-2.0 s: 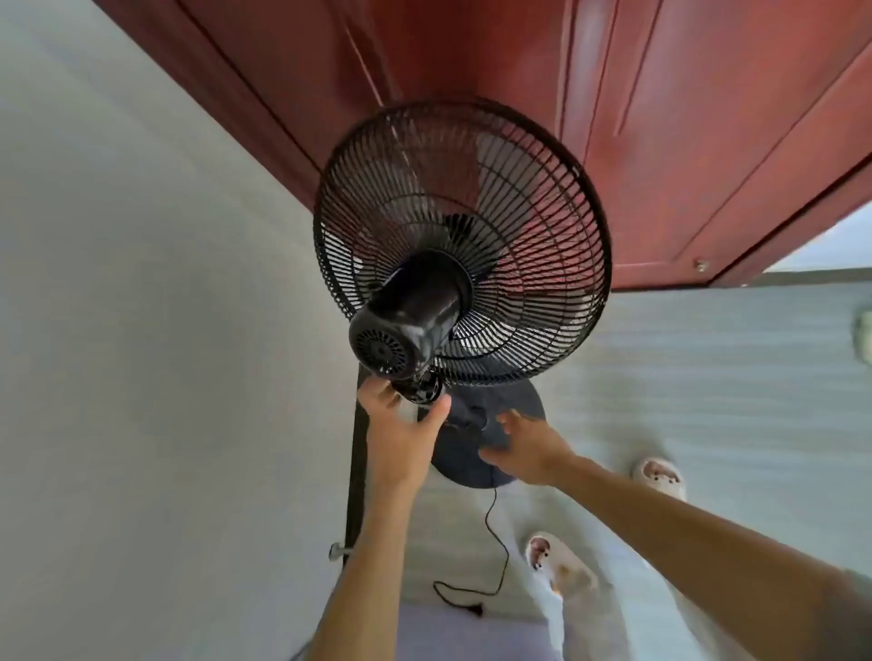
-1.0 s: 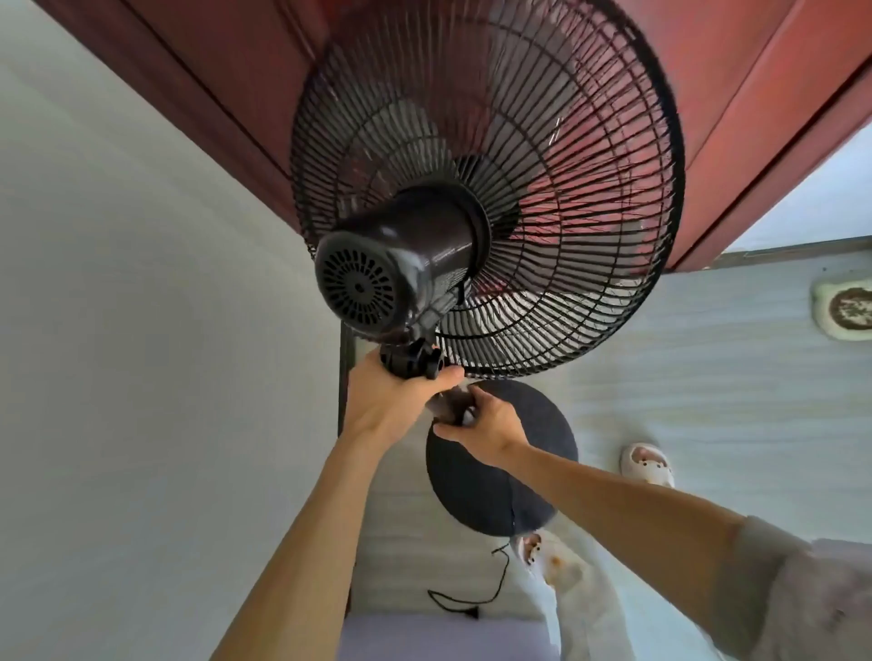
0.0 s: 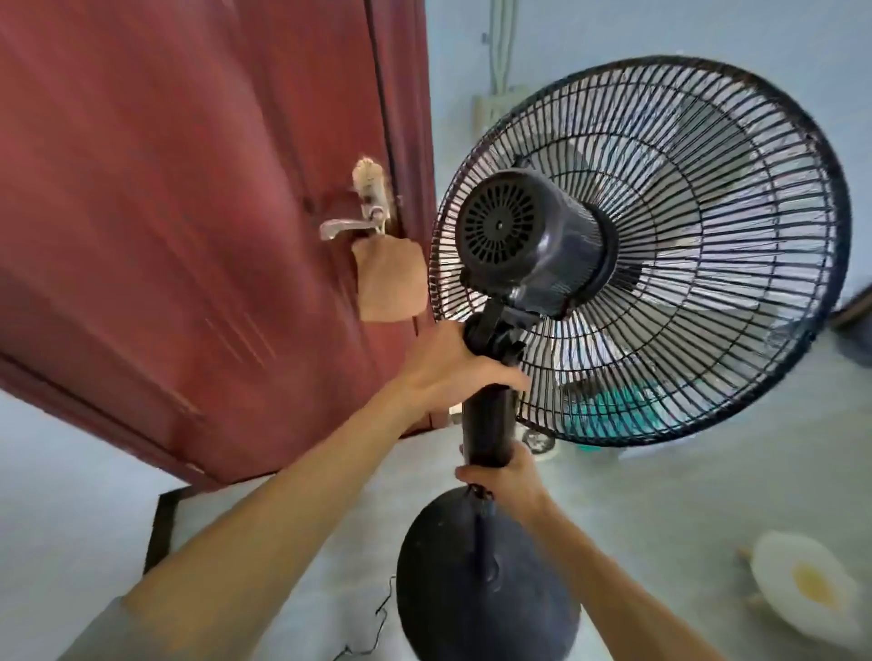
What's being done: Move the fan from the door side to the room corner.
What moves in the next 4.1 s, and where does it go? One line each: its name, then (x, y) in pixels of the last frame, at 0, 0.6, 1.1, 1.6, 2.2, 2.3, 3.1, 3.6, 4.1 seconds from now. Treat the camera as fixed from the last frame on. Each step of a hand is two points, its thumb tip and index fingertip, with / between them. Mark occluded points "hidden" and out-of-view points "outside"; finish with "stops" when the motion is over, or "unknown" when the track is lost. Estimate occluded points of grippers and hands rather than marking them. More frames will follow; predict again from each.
black pedestal fan: (525, 300) (820, 195) outside outside outside outside outside outside outside
left hand: (533, 382)/(502, 370) (798, 275)/(757, 263) outside outside outside outside outside outside outside
right hand: (454, 479)/(468, 459) (652, 384)/(661, 381) (801, 376)/(828, 362) outside outside outside outside outside outside

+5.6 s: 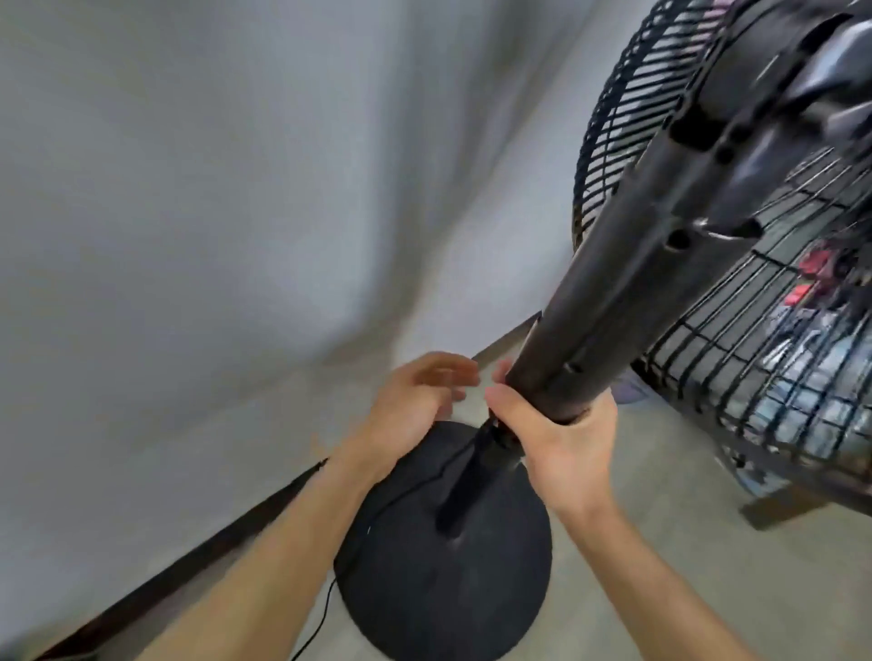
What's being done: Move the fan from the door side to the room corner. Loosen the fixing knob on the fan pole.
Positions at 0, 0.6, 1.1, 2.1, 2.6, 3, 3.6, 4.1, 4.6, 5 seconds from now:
black pedestal fan: (613, 307) (612, 305) (596, 307) (589, 341) (582, 349) (589, 342) (594, 323) (591, 322) (597, 334) (595, 324)
left hand: (445, 404)/(479, 375) (435, 497)/(443, 505) (501, 487)/(492, 483) (491, 501)/(485, 492) (488, 501)/(489, 492) (491, 501)/(485, 494) (498, 496)/(489, 495) (495, 489)/(482, 498) stops
right hand: (488, 395)/(508, 383) (491, 395)/(523, 361) (479, 451)/(491, 439) (462, 474)/(463, 458) (461, 485)/(456, 459) (466, 484)/(466, 460) (460, 457)/(472, 442) (456, 441)/(480, 428) (463, 434)/(486, 428) (455, 444)/(482, 421)

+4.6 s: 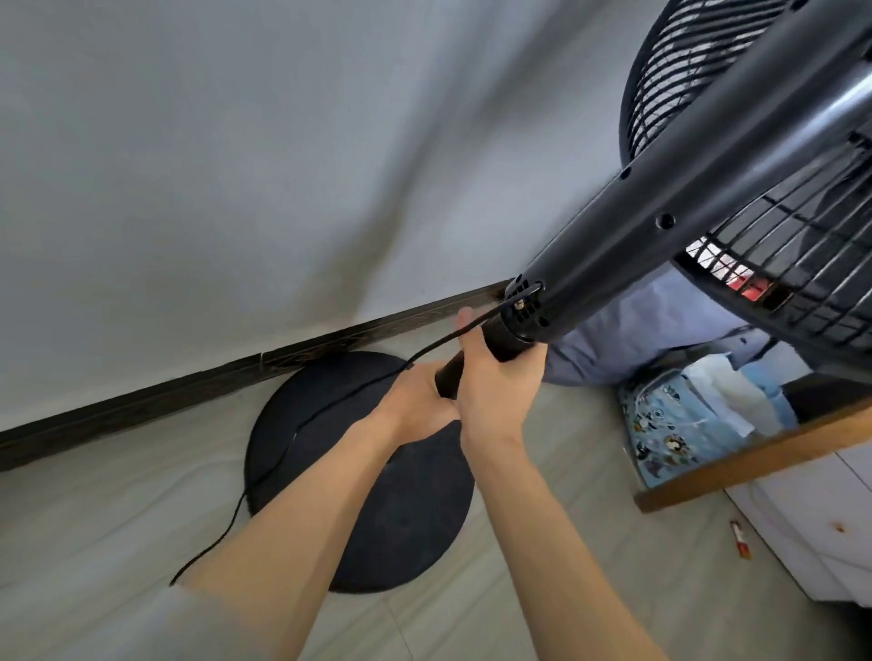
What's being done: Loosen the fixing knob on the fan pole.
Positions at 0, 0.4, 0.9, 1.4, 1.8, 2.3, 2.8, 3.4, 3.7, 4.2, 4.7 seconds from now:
black pedestal fan: (620, 245) (619, 237) (623, 238) (631, 232) (629, 228) (628, 225) (621, 226) (621, 227) (622, 234) (641, 194) (681, 190)
left hand: (457, 402)/(445, 398) (461, 404)/(448, 399) (457, 402)/(445, 398) (462, 406)/(448, 401) (462, 405)/(453, 397) (460, 413)/(455, 396) (454, 411)/(454, 396) (456, 413)/(455, 392) (455, 417)/(456, 395) (465, 436)/(463, 397) (534, 386)/(532, 344)
right hand: (458, 319)/(486, 316) (448, 327)/(478, 314) (449, 327)/(478, 318) (454, 322)/(473, 317) (455, 324)/(480, 318) (451, 332)/(468, 326) (450, 352)/(460, 322) (459, 360)/(467, 320) (467, 373)/(464, 334) (541, 350)/(542, 298) (550, 318)/(556, 271)

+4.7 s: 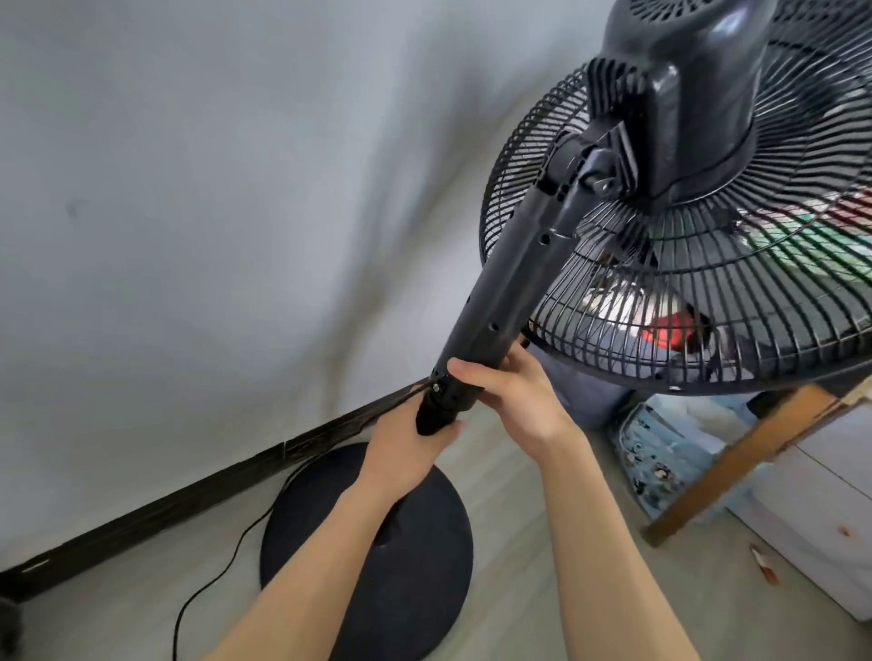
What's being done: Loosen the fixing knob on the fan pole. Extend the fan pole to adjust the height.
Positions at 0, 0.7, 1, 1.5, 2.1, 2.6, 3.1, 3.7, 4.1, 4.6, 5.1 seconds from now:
black pedestal fan: (515, 286) (520, 268) (537, 262) (531, 263) (530, 268) (537, 252) (535, 255) (524, 267) (537, 260) (537, 263) (546, 239)
left hand: (465, 420)/(459, 392) (455, 422)/(450, 403) (456, 425)/(450, 409) (455, 419)/(454, 393) (456, 420)/(450, 390) (449, 426)/(436, 410) (450, 424)/(442, 406) (446, 425)/(433, 408) (450, 426)/(438, 411) (455, 424)/(437, 413) (448, 431)/(440, 414)
right hand: (448, 371)/(457, 343) (432, 339)/(452, 323) (444, 315)/(486, 299) (415, 374)/(425, 356) (420, 361)/(414, 377) (440, 323)/(432, 338) (428, 341)/(431, 370) (454, 287)/(448, 295) (432, 324)/(441, 340) (438, 333)/(446, 341) (454, 298)/(461, 297)

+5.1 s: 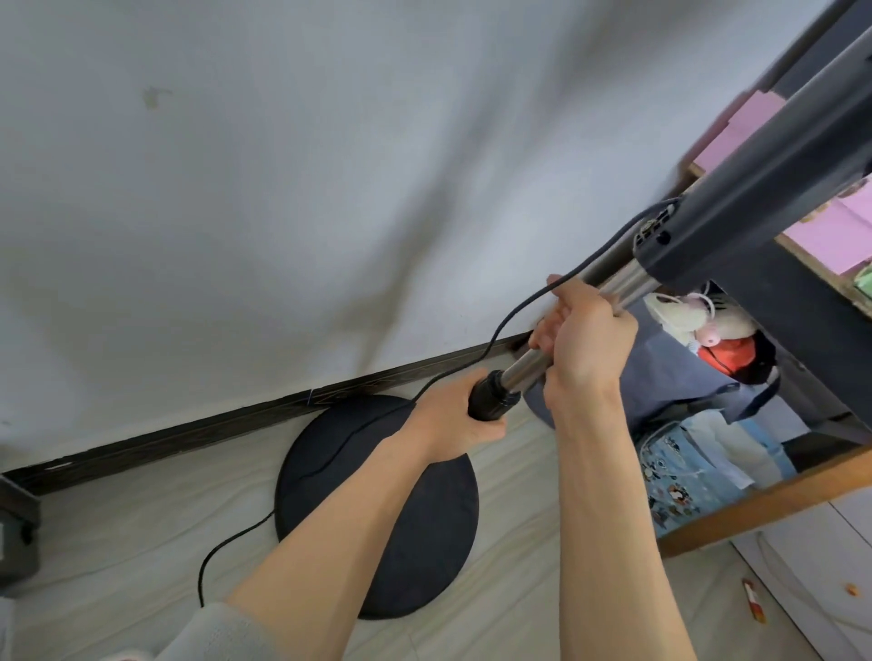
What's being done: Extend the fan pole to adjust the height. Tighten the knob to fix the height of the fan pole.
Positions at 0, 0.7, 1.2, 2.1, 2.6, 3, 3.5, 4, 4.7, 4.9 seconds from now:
black pedestal fan: (681, 241) (657, 260) (660, 267) (650, 232) (643, 207) (628, 205) (597, 244) (657, 254) (665, 257) (665, 259)
left hand: (502, 425)/(496, 405) (458, 448)/(456, 417) (460, 446)/(472, 430) (574, 360)/(582, 313) (686, 270)/(651, 277) (682, 266)/(643, 275) (481, 459)/(482, 422) (465, 440)/(476, 427) (466, 438)/(476, 415) (467, 438)/(476, 414)
right hand: (553, 287)/(565, 289) (510, 318)/(504, 342) (528, 328)/(551, 349) (490, 417)/(490, 365) (484, 405)/(509, 359) (482, 389)/(505, 359) (511, 405)/(511, 368) (485, 391)/(507, 368) (486, 393)/(505, 374) (484, 395)/(500, 364)

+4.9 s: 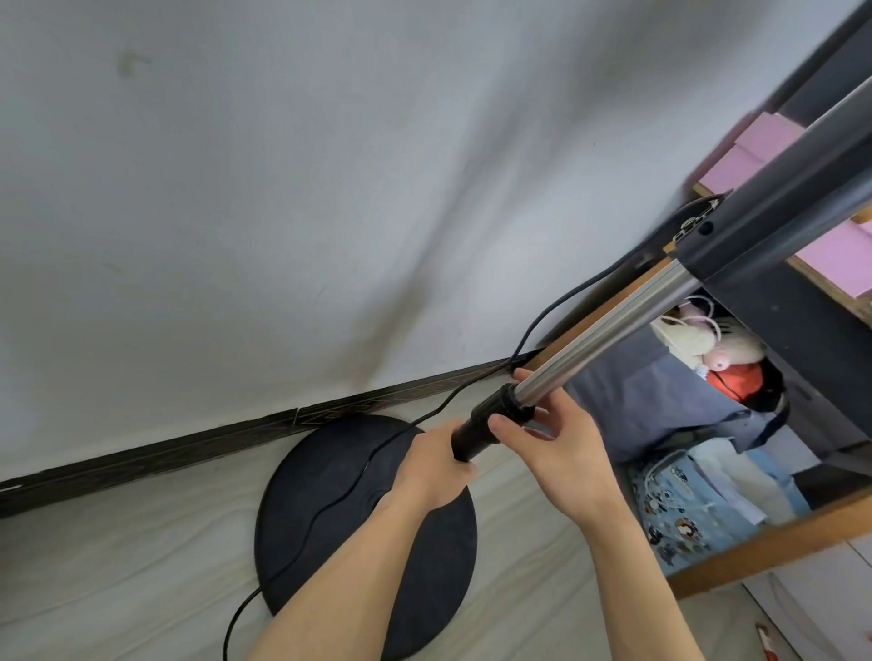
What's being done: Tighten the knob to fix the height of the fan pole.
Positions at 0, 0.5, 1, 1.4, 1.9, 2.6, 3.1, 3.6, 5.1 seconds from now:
right hand: (489, 418)/(506, 383) (491, 407)/(512, 392) (491, 418)/(506, 394) (488, 418)/(506, 394) (488, 407)/(512, 395) (492, 414)/(508, 394) (490, 410)/(509, 395) (491, 415)/(506, 390) (468, 429)/(470, 399)

